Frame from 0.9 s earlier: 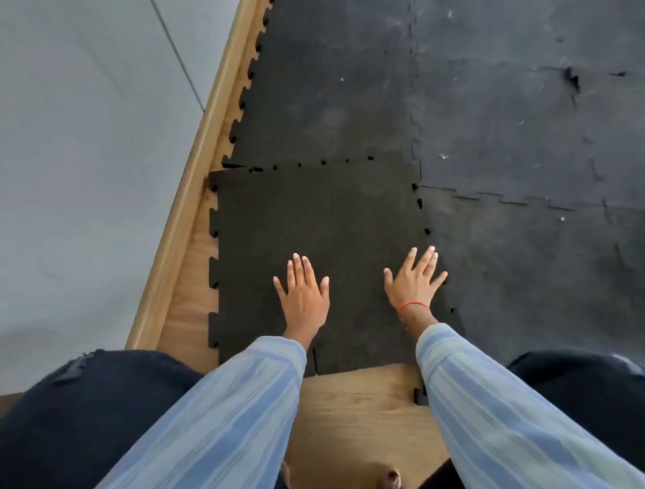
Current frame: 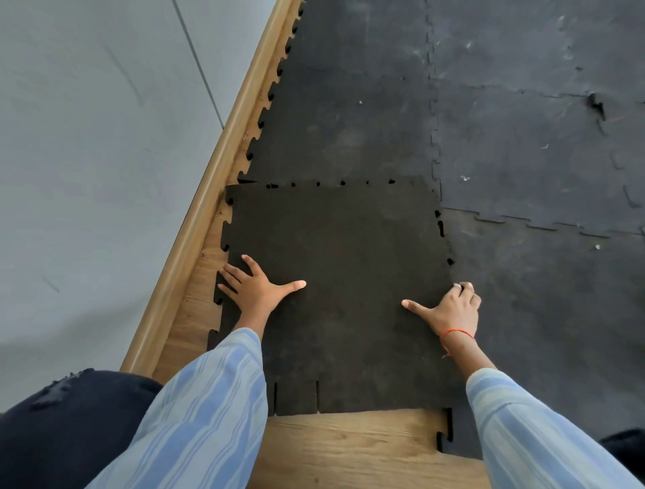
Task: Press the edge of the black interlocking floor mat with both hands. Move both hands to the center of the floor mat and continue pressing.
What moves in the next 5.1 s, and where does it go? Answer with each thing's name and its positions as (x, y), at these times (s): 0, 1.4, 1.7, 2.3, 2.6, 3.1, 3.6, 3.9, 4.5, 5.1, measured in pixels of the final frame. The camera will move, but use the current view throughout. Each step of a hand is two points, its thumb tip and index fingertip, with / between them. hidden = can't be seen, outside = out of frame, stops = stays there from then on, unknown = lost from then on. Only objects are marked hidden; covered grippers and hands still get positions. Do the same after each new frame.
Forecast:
black interlocking floor mat tile: (335, 287) (327, 303) (325, 301) (322, 300) (322, 296) (319, 293) stops
left hand: (304, 281)/(241, 256) (289, 289)/(233, 255) (288, 289)/(233, 255) (300, 286)/(252, 257) (329, 293)/(288, 267) (330, 293)/(289, 267) (331, 294)/(289, 268) (329, 293)/(288, 266) (331, 293)/(290, 268) (331, 294)/(293, 269)
right hand: (404, 302)/(460, 290) (380, 291)/(432, 287) (377, 291)/(425, 287) (390, 307)/(431, 295) (390, 328)/(436, 318) (416, 329)/(457, 326) (408, 331)/(456, 327) (402, 330)/(453, 326) (396, 344)/(454, 333) (412, 343)/(458, 334)

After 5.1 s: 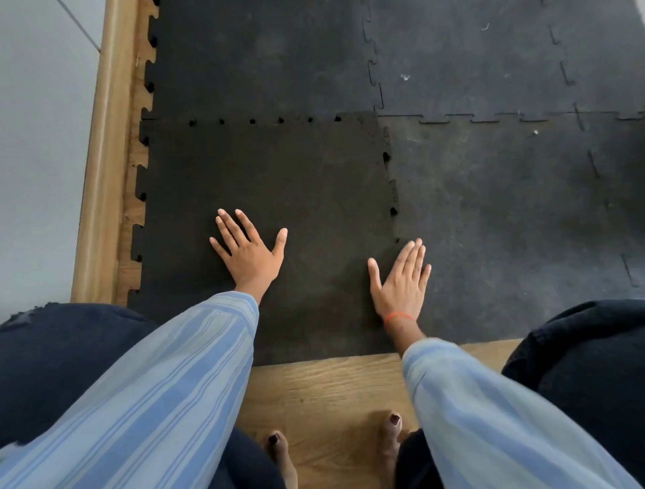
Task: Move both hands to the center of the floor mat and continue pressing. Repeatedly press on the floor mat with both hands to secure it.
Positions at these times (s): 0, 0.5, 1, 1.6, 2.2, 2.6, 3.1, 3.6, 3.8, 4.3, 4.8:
black interlocking floor mat tile: (267, 230) (267, 230) (266, 233) (264, 241) (265, 244) (267, 242) (273, 239) (272, 238) (270, 238) (266, 237) (262, 236)
left hand: (282, 231)/(236, 214) (285, 233)/(241, 217) (301, 220)/(259, 199) (314, 191)/(279, 160) (312, 163)/(285, 130) (313, 151)/(297, 126) (271, 156)/(233, 130) (247, 149)/(187, 126) (246, 151)/(188, 125) (274, 183)/(232, 160) (309, 222)/(271, 193)
right hand: (371, 262)/(413, 244) (372, 259)/(408, 244) (372, 213)/(406, 193) (362, 176)/(386, 152) (349, 148)/(361, 125) (345, 147)/(357, 124) (336, 157)/(353, 134) (335, 158)/(352, 136) (336, 158)/(352, 137) (355, 180)/(382, 161) (365, 202)/(388, 180)

